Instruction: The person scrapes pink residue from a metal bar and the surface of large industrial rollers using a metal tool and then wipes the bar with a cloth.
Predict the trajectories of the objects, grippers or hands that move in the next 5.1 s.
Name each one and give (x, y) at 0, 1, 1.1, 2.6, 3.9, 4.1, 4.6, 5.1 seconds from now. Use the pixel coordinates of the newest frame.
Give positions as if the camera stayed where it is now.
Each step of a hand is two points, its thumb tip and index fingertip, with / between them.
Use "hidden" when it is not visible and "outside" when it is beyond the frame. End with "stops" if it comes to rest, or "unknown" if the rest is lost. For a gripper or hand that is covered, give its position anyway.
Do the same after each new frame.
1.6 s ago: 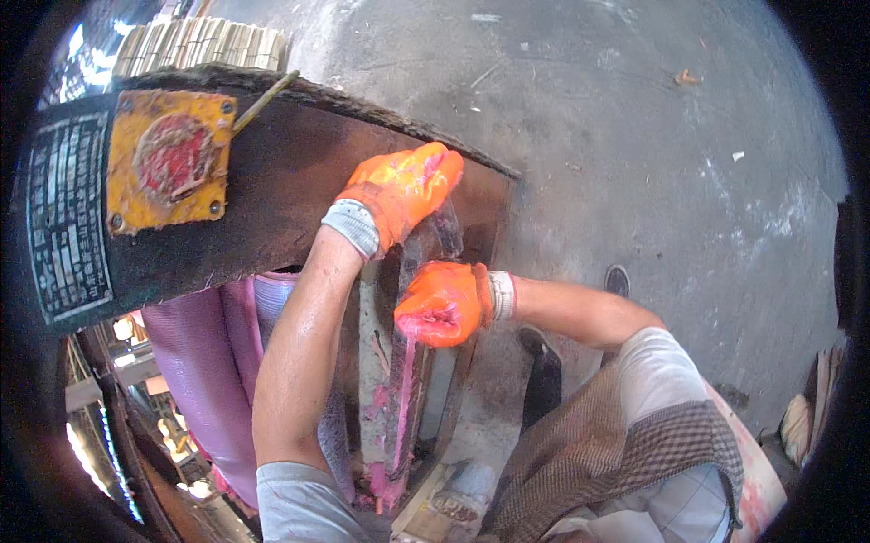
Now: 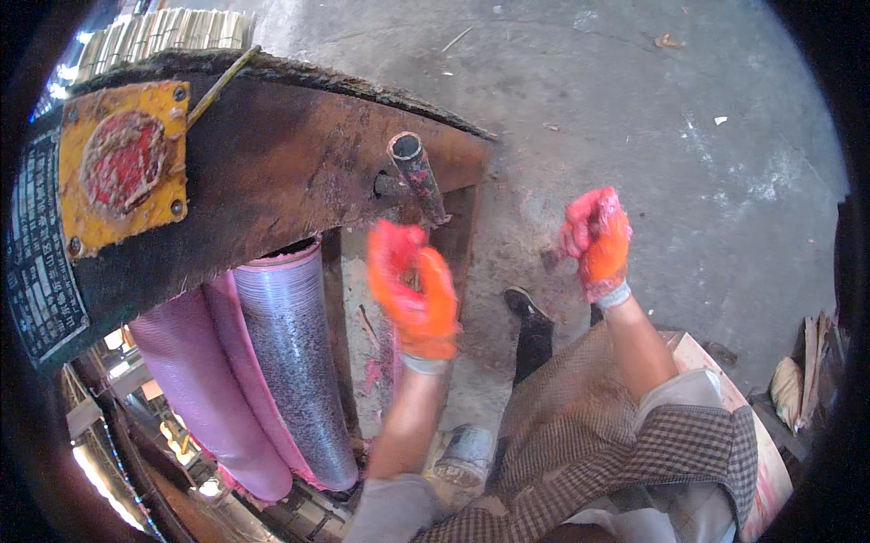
flat metal scraper: (555, 255) hidden hidden (519, 360) (434, 238) (425, 232) (421, 230) hidden
left hand: (434, 248)/(389, 221) (459, 220)/(464, 224) (466, 245)/(473, 247) (344, 385)/(323, 377) (402, 135)/(415, 118) (400, 128)/(423, 123) (389, 132)/(417, 129) (385, 134)/(413, 130)
right hand: (605, 197)/(576, 219) (586, 298)/(584, 307) (580, 300)/(579, 311) (528, 299)/(520, 301) (512, 221)/(480, 245) (466, 257)/(450, 259) (417, 360)/(414, 341) (438, 324)/(454, 310)

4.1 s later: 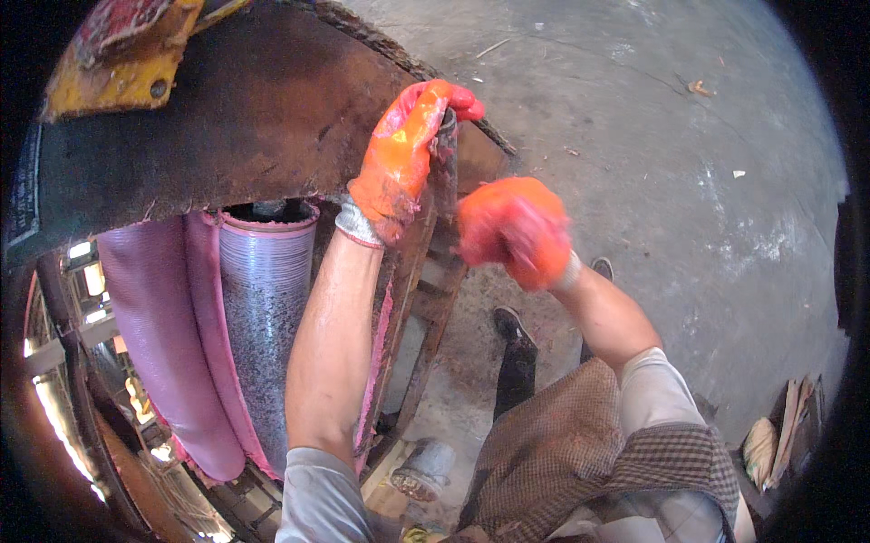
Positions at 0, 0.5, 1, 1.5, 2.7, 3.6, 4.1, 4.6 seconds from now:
flat metal scraper: (449, 210) (438, 213) hidden hidden (558, 130) (475, 141) (408, 261) (439, 161)
dark metal pipe T-handle: (444, 156) (440, 169) (440, 168) (392, 164) (450, 177) (456, 142) (439, 167) (456, 135)
left hand: (441, 92)/(465, 96) (428, 94)/(458, 99) (424, 95)/(454, 100) (448, 138)/(414, 114) (447, 230)/(427, 217) (430, 248)/(413, 226) (435, 235)/(418, 216) (430, 243)/(416, 228)
right hand: (492, 246)/(469, 248) (407, 361)/(407, 337) (439, 323)/(457, 311) (526, 310)/(536, 306) (683, 154)/(633, 164) (406, 303)/(388, 273) (403, 300)/(380, 298) (399, 299)/(402, 288)

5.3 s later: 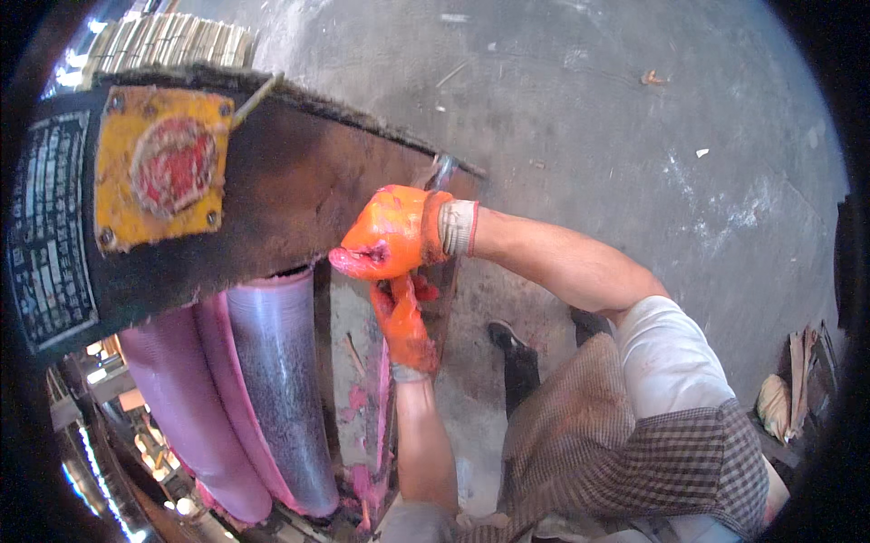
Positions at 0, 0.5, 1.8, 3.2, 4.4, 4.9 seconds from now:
flat metal scraper: (433, 168) (454, 132) (399, 199) (461, 204) hidden hidden
dark metal pipe T-handle: (439, 176) (421, 221) (420, 240) (418, 237) (439, 194) (439, 194)
left hand: (404, 285)/(394, 273) (397, 273)/(399, 265) (415, 276)/(420, 285) (409, 271)/(405, 263) (469, 346)/(465, 338) (496, 457)/(504, 454)
right hand: (331, 292)/(353, 283) (509, 17)/(480, 42) (422, 88)/(402, 126) (556, 91)/(526, 107) (674, 229)/(668, 258) (533, 419)/(544, 416)

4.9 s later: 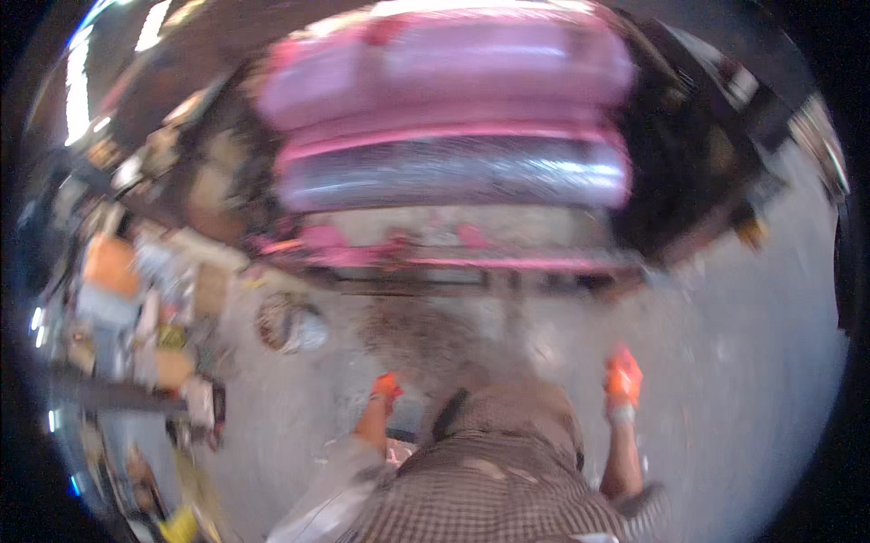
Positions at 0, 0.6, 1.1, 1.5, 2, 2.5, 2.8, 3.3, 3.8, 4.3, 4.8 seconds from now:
flat metal scraper: hidden hidden hidden hidden hidden hidden hidden hidden (218, 296) (202, 284) (172, 287)
left hand: (394, 374)/(399, 381) (358, 386)/(365, 389) (358, 437)/(362, 440) (292, 388)/(301, 396) (206, 286)/(210, 291) (222, 278)/(228, 281) (224, 276)/(230, 281) (216, 273)/(222, 285) (223, 272)/(231, 287) (203, 271)/(215, 284) (214, 271)/(226, 285)
right hand: (621, 354)/(614, 362) (466, 314)/(473, 320) (387, 285)/(399, 299) (367, 298)/(379, 308) (351, 335)/(359, 349) (297, 323)/(306, 336) (273, 340)/(279, 352) (205, 308)/(208, 299) (201, 300)/(197, 288) (176, 286)/(181, 282) (170, 290)/(164, 280)

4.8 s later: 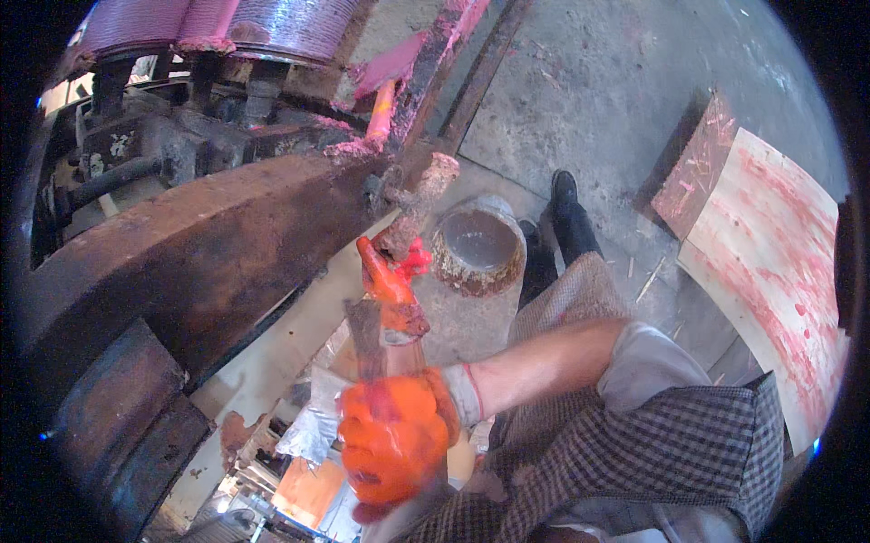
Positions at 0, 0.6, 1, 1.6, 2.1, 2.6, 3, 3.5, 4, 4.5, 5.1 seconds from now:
flat metal scraper: (366, 342) (397, 245) (400, 236) (382, 283) (383, 272) (385, 261) (386, 252) (409, 215) (433, 179) (457, 145) hidden
pink-crusted metal pipe T-handle: (415, 210) (440, 200) (448, 200) (445, 214) (479, 172) (479, 179) (460, 191) (468, 177) (478, 164) (455, 189) (486, 171)
left hand: (360, 237)/(398, 227) (368, 245)/(383, 225) (368, 246)/(373, 226) (371, 246)/(372, 225) (383, 226)/(379, 208) (376, 229)/(366, 212) (364, 233)/(358, 218) (362, 222)/(360, 207) (363, 210)/(362, 196) (341, 218)/(369, 216) (360, 202)/(382, 203)
right hand: (375, 354)/(334, 367) (352, 362)/(343, 333) (358, 355)/(352, 332) (350, 338)/(347, 359) (389, 209)/(382, 225) (383, 204)/(377, 232) (355, 320)/(368, 309) (358, 249)/(374, 250) (362, 225)/(366, 213) (490, 89)/(465, 97) (378, 194)/(392, 212)

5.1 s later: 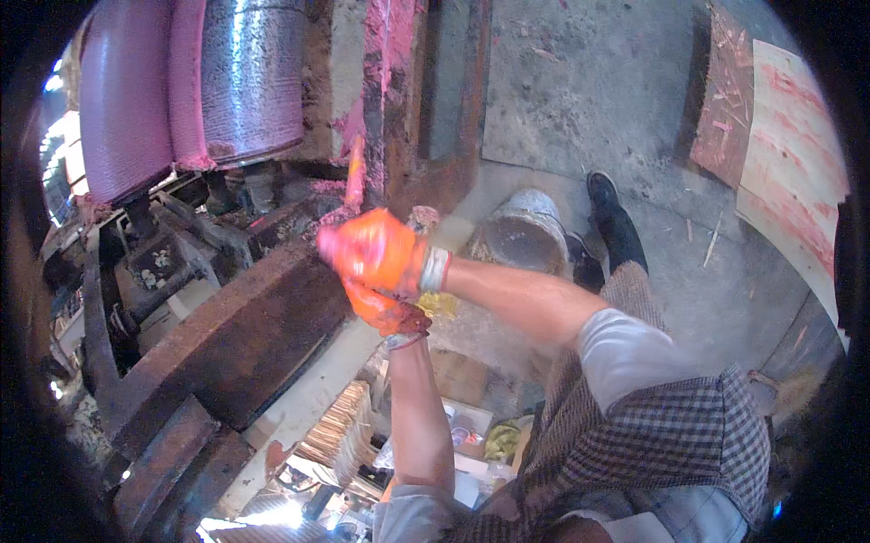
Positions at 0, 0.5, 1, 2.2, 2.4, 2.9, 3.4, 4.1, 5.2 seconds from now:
flat metal scraper: hidden hidden (363, 294) hidden hidden hidden (389, 270) (400, 242) hidden
pink-crusted metal pipe T-handle: (421, 224) (419, 231) (402, 246) (402, 253) (405, 248) (414, 222) (414, 218) (418, 208) (416, 211)
left hand: (351, 266)/(376, 258) (350, 270)/(373, 261) (341, 285)/(363, 277) (365, 288)/(383, 278) (358, 284)/(382, 267) (378, 269)/(397, 266) (379, 287)/(392, 271) (394, 291)/(399, 270) (390, 284)/(380, 269)
right hand: (312, 292)/(341, 293) (340, 331)/(351, 311) (349, 311)/(361, 296) (390, 211)/(406, 200) (396, 212)/(419, 190) (387, 342)/(395, 308) (350, 352)/(338, 308) (355, 327)/(339, 288) (316, 306)/(343, 301)

